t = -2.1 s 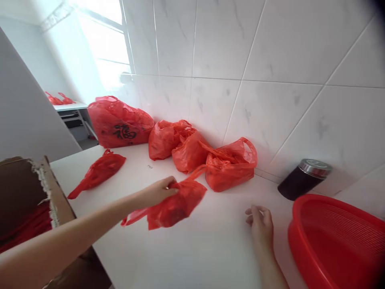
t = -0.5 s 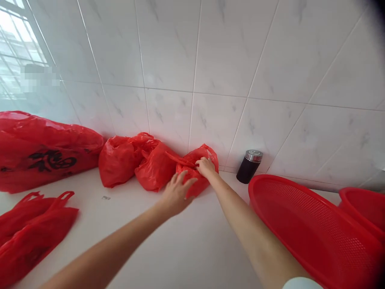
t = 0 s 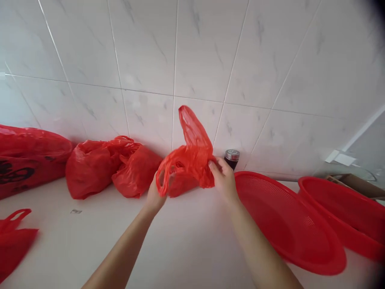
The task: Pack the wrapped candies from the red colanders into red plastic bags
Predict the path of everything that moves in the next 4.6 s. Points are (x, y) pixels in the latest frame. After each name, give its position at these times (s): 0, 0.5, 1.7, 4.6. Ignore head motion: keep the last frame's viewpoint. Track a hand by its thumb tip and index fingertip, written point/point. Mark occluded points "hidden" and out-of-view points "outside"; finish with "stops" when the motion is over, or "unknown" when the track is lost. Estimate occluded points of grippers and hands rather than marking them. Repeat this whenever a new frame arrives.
thin red plastic bag: (189, 157) (169, 246) (168, 262) outside
handful of red wrapped candies: hidden hidden outside (226, 272)
left hand: (177, 180)/(179, 170) (138, 244)/(147, 233) (129, 257)/(132, 241) (200, 264)/(191, 243)
right hand: (210, 161)/(206, 159) (230, 229)/(225, 231) (215, 275)/(201, 249) (234, 283)/(227, 271)

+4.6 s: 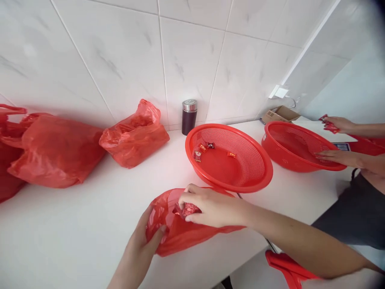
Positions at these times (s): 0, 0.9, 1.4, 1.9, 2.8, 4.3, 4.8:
thin red plastic bag: (183, 225) (180, 215) (179, 214) (178, 214) (179, 216) (99, 251) (73, 231)
handful of red wrapped candies: (188, 210) (185, 203) (185, 203) (185, 203) (185, 203) (145, 241) hidden
handful of small wrapped candies: (203, 150) (203, 150) (198, 154) (226, 156) (226, 161) hidden hidden
left hand: (162, 217)/(155, 202) (138, 230)/(137, 213) unknown
right hand: (191, 217)/(186, 211) (216, 149)/(217, 146) (194, 164)/(195, 154) (224, 158)/(225, 155) (230, 170)/(224, 159) (219, 198)/(209, 205) (216, 131)/(201, 141)

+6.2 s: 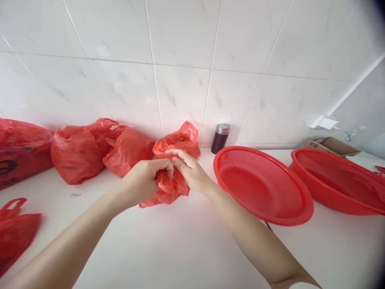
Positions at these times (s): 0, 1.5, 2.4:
thin red plastic bag: (167, 189) (167, 199) (168, 197)
left hand: (156, 180)/(166, 180) (151, 199)/(160, 188) (156, 194)/(163, 185)
right hand: (174, 158)/(166, 154) (182, 176)/(179, 176) (181, 179)/(183, 177)

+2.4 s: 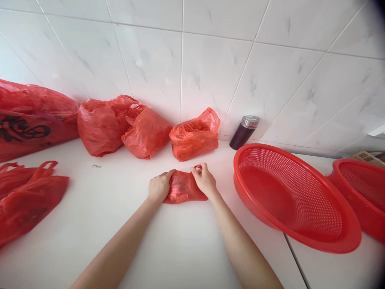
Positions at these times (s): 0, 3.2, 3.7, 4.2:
thin red plastic bag: (183, 187) (61, 197) stops
red plastic colander: (295, 197) (295, 197) (295, 197) (293, 184)
right hand: (195, 169)/(196, 168) (201, 198)/(195, 198) (343, 255)/(338, 237) (291, 222)/(294, 215)

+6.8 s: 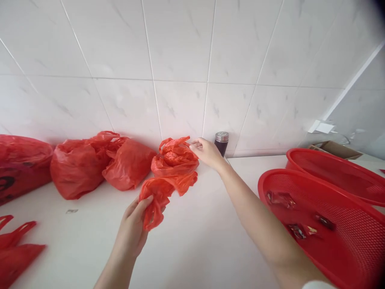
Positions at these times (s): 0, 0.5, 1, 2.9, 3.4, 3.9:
thin red plastic bag: (165, 185) (176, 235) (188, 258) (225, 284) (223, 273) (218, 271)
handful of red wrapped candies: (281, 200) (281, 200) (281, 200) (237, 180) (244, 174) (211, 247)
left hand: (153, 194)/(157, 193) (149, 228)/(155, 231) (167, 227)/(169, 232) (180, 228)/(183, 226) (181, 227)/(186, 222) (181, 225)/(186, 219)
right hand: (187, 151)/(186, 149) (225, 228)/(219, 238) (210, 248)/(202, 246) (237, 191)/(239, 175) (240, 177)/(238, 174) (211, 261)/(202, 256)

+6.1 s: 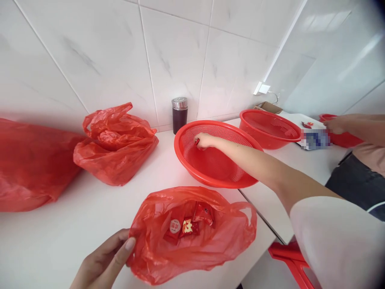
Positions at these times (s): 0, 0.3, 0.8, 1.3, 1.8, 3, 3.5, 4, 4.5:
thin red plastic bag: hidden (189, 232) (191, 232) (192, 231) (190, 236) outside hidden (58, 257) (70, 196)
handful of dark wrapped candies: (197, 143) (200, 141) (199, 145) (199, 148) (204, 155) hidden hidden hidden hidden
right hand: (195, 148)/(194, 146) (199, 147)/(197, 144) (198, 152)/(196, 148) (197, 155)/(197, 152) (202, 177)/(197, 170) (288, 145)/(275, 148) unknown

